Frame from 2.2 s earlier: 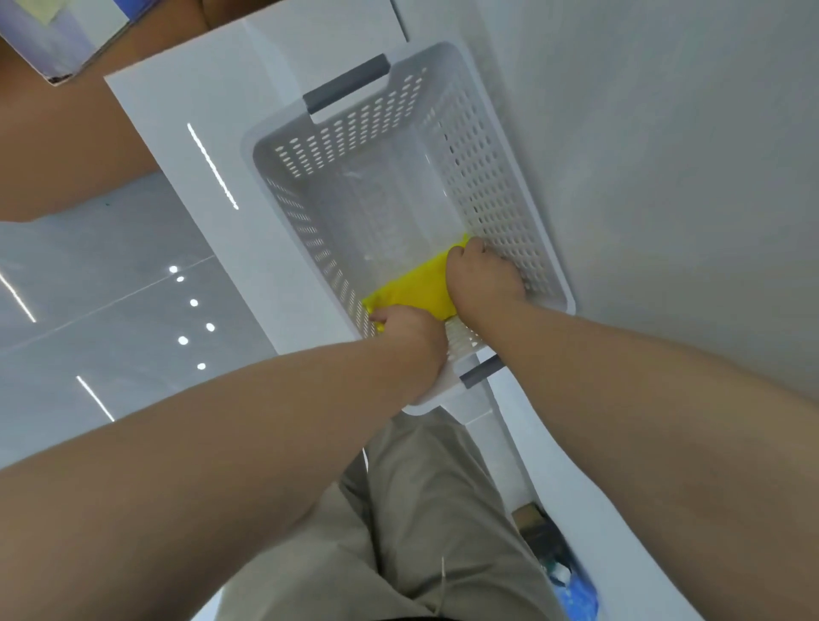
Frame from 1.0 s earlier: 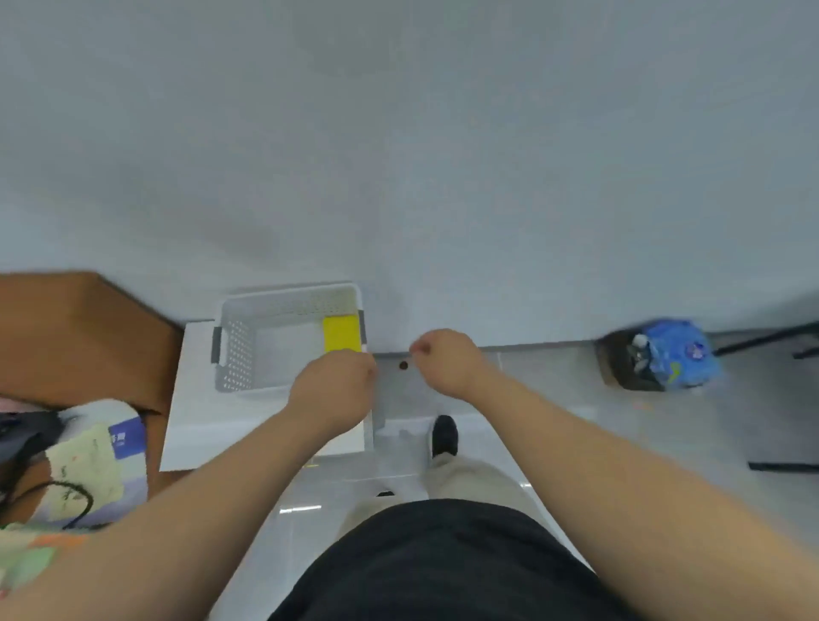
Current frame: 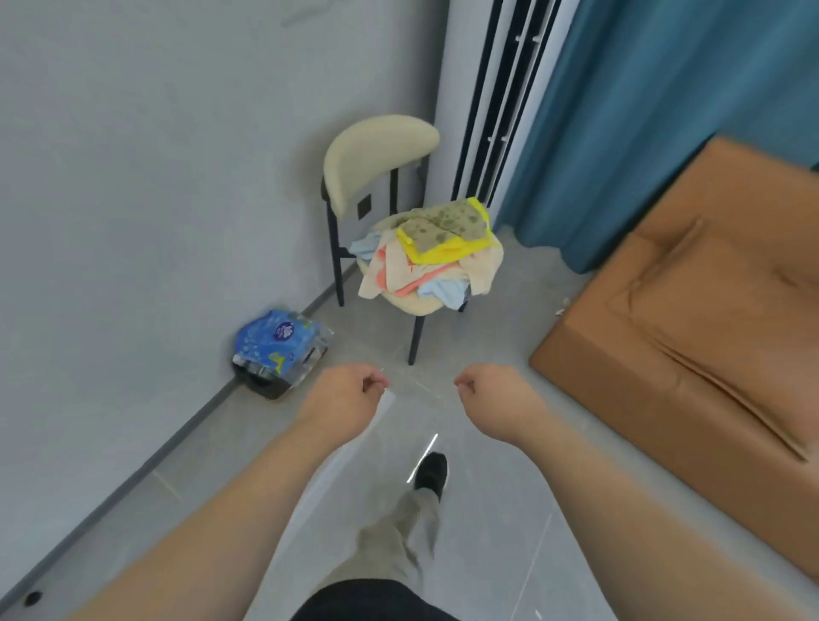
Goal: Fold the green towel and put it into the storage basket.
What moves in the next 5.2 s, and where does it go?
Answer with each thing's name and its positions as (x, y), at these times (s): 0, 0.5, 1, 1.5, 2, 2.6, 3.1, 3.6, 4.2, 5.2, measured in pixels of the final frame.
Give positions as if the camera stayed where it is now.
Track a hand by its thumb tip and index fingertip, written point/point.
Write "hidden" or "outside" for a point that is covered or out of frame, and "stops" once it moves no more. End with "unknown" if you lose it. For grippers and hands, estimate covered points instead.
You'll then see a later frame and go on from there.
green leaf-patterned towel: (444, 225) (444, 225) (444, 225) (440, 223) (458, 218) (515, 272) (481, 363) (467, 373) (467, 367) (484, 361)
left hand: (380, 382)/(390, 384) (460, 217)/(466, 224) (466, 216)/(464, 219) (465, 244)/(464, 239) (519, 255)/(517, 248) (542, 259)/(535, 260) (489, 360)/(492, 364) (477, 384)/(473, 382) (475, 380)/(473, 384) (494, 343)/(475, 348)
right hand: (466, 382)/(460, 387) (525, 218)/(514, 224) (490, 211)/(482, 215) (472, 238)/(464, 234) (489, 190)/(483, 193) (532, 238)/(533, 243) (473, 330)/(475, 336) (460, 343)/(465, 342) (456, 332)/(453, 333) (478, 349)/(473, 352)

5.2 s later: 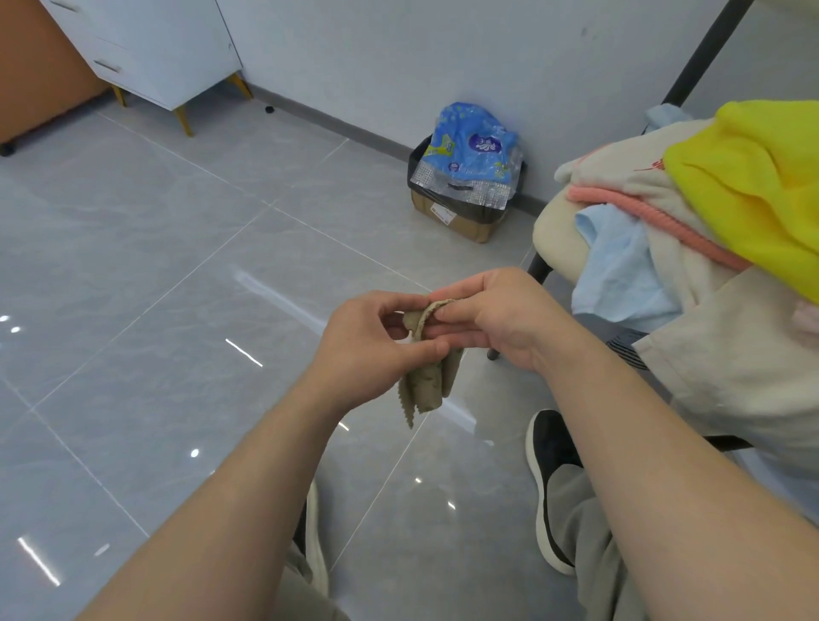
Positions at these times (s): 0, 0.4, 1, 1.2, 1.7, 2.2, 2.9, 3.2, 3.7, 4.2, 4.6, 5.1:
green leaf-patterned towel: (429, 369) (423, 358) (408, 347) (410, 339) (434, 359) (430, 356) (419, 352) (432, 350) (433, 384) (460, 334) (473, 334) (439, 291)
left hand: (453, 348)/(433, 303) (411, 322)/(423, 302) (382, 310)/(402, 302) (375, 308)/(401, 298) (376, 322)/(396, 307) (368, 318)/(383, 318) (394, 318)/(391, 319) (419, 315)/(405, 310) (445, 339)/(415, 313) (436, 346)/(427, 313) (406, 375)/(418, 331) (348, 288)/(349, 299)
right hand: (438, 318)/(427, 307) (434, 302)/(433, 301) (452, 351)/(467, 359) (458, 338)/(471, 351) (500, 304)/(480, 292) (443, 338)/(444, 316) (457, 328)/(461, 329) (461, 346)/(434, 314) (430, 319)/(437, 319) (517, 243)/(520, 247) (558, 236)/(561, 241) (581, 214)/(582, 215)

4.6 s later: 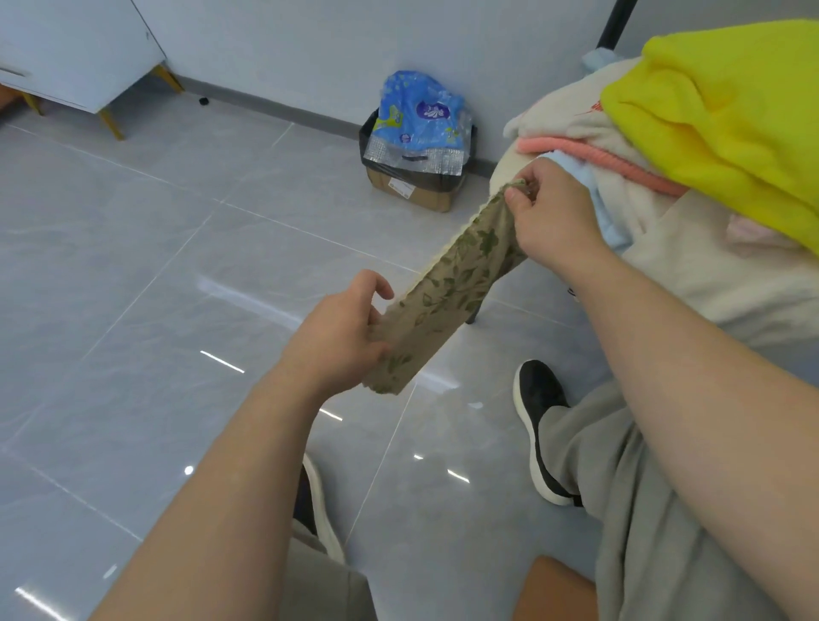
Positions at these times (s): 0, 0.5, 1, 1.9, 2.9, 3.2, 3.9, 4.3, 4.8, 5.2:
green leaf-patterned towel: (444, 292) (405, 255) (401, 269) (409, 258) (419, 289) (419, 296) (426, 304) (410, 285) (421, 312) (435, 294)
left hand: (385, 341)/(390, 297) (314, 264)/(318, 275) (287, 235)/(268, 245) (317, 264)/(300, 235) (381, 281)/(366, 228) (409, 292)/(401, 228) (427, 280)/(423, 223) (398, 295)/(421, 237) (393, 304)/(410, 250) (419, 326)/(394, 274)
right hand: (511, 186)/(515, 190) (530, 160)/(531, 162) (514, 163)/(519, 173) (506, 187)/(487, 190) (447, 248)/(431, 211) (426, 250)/(393, 244) (409, 262)/(418, 247) (425, 265)/(420, 251) (423, 278)/(433, 268) (430, 267)/(444, 256)

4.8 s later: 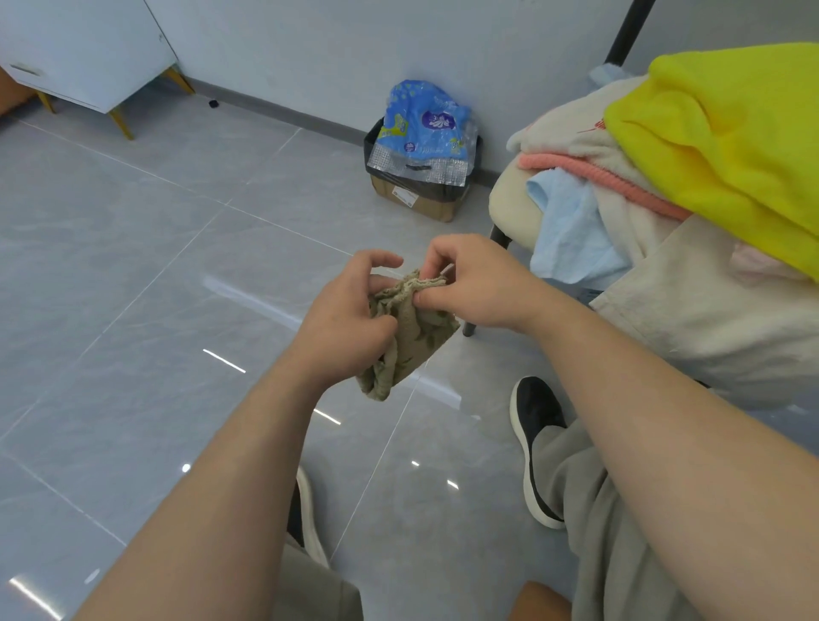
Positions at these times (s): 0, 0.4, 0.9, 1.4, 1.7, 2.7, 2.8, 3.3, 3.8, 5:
green leaf-patterned towel: (409, 332) (425, 313) (418, 316) (426, 304) (425, 309) (409, 316) (412, 325) (427, 329) (436, 304) (406, 271)
left hand: (380, 323)/(400, 267) (408, 344)/(384, 291) (366, 316)/(365, 310) (377, 325)/(386, 319) (371, 311)/(377, 306) (385, 287)/(382, 283) (389, 286)/(383, 284) (399, 323)/(399, 315) (400, 271)/(375, 288) (388, 253)/(383, 256)
right hand: (412, 296)/(423, 287) (420, 286)/(434, 276) (439, 293)/(421, 267) (458, 272)/(438, 273) (459, 278)/(438, 276) (425, 323)/(423, 299) (410, 315)/(424, 306) (441, 284)/(419, 292) (461, 239)/(470, 258) (429, 228)/(437, 220)

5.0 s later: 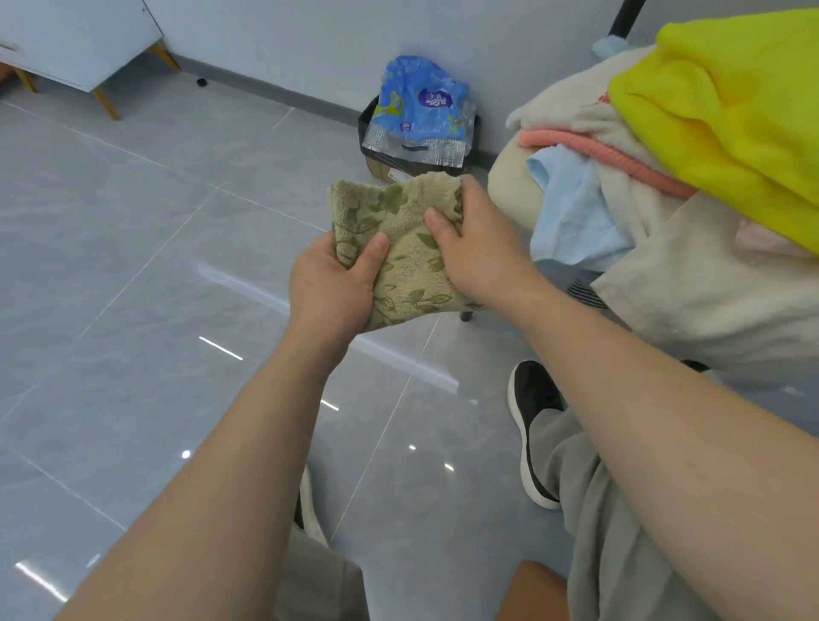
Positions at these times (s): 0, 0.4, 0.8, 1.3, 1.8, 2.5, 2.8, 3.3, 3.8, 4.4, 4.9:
green leaf-patterned towel: (403, 252) (380, 256) (381, 248) (404, 258) (406, 246) (400, 310) (399, 354) (370, 358) (359, 393) outside outside
left hand: (384, 233)/(379, 236) (352, 233)/(353, 241) (358, 230)/(357, 234) (358, 237)/(372, 244) (342, 267)/(365, 239) (314, 347)/(319, 341) (368, 362)/(338, 369) (333, 349)/(338, 345) (275, 383)/(280, 369) unknown
right hand: (427, 207)/(434, 199) (404, 239)/(406, 255) (408, 261)/(416, 241) (425, 233)/(426, 239) (450, 238)/(421, 220) (472, 298)/(445, 311) (414, 329)/(448, 352) (388, 357)/(375, 351) (361, 360)/(360, 368) outside outside

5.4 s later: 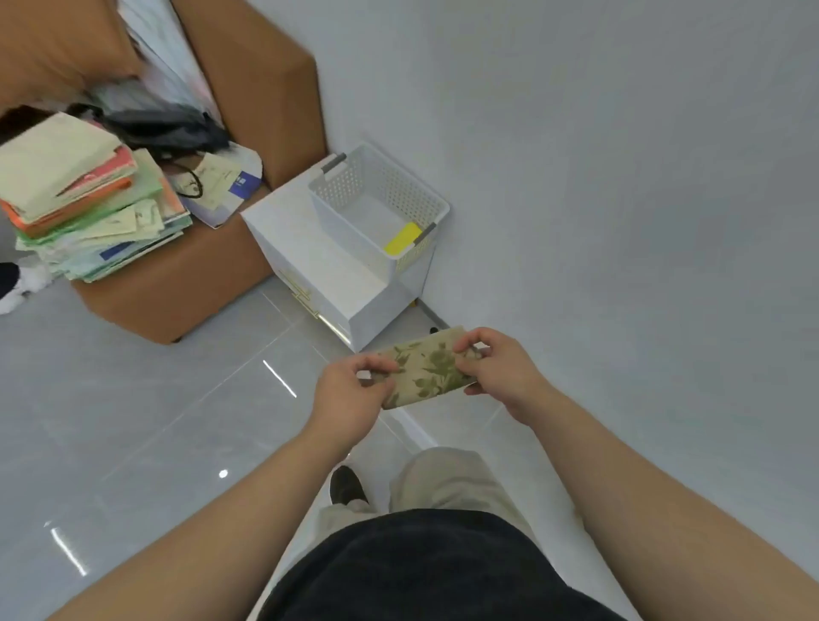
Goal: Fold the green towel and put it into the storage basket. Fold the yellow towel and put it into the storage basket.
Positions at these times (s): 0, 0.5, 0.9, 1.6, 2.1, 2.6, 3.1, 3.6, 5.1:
green leaf-patterned towel: (424, 368) (389, 210) (381, 230) (376, 247) (368, 233) (381, 228) (381, 228) hidden hidden
left hand: (392, 380)/(397, 369) (367, 198)/(375, 198) (367, 222)/(368, 224) (369, 242)/(368, 246) (365, 224)/(367, 228) (374, 172)/(361, 182) (541, 462)/(528, 459) outside outside
right hand: (455, 361)/(455, 355) (412, 182)/(398, 179) (392, 215)/(380, 213) (389, 226)/(382, 224) (390, 217)/(380, 218) (416, 172)/(408, 178) (578, 528)/(570, 506) outside outside

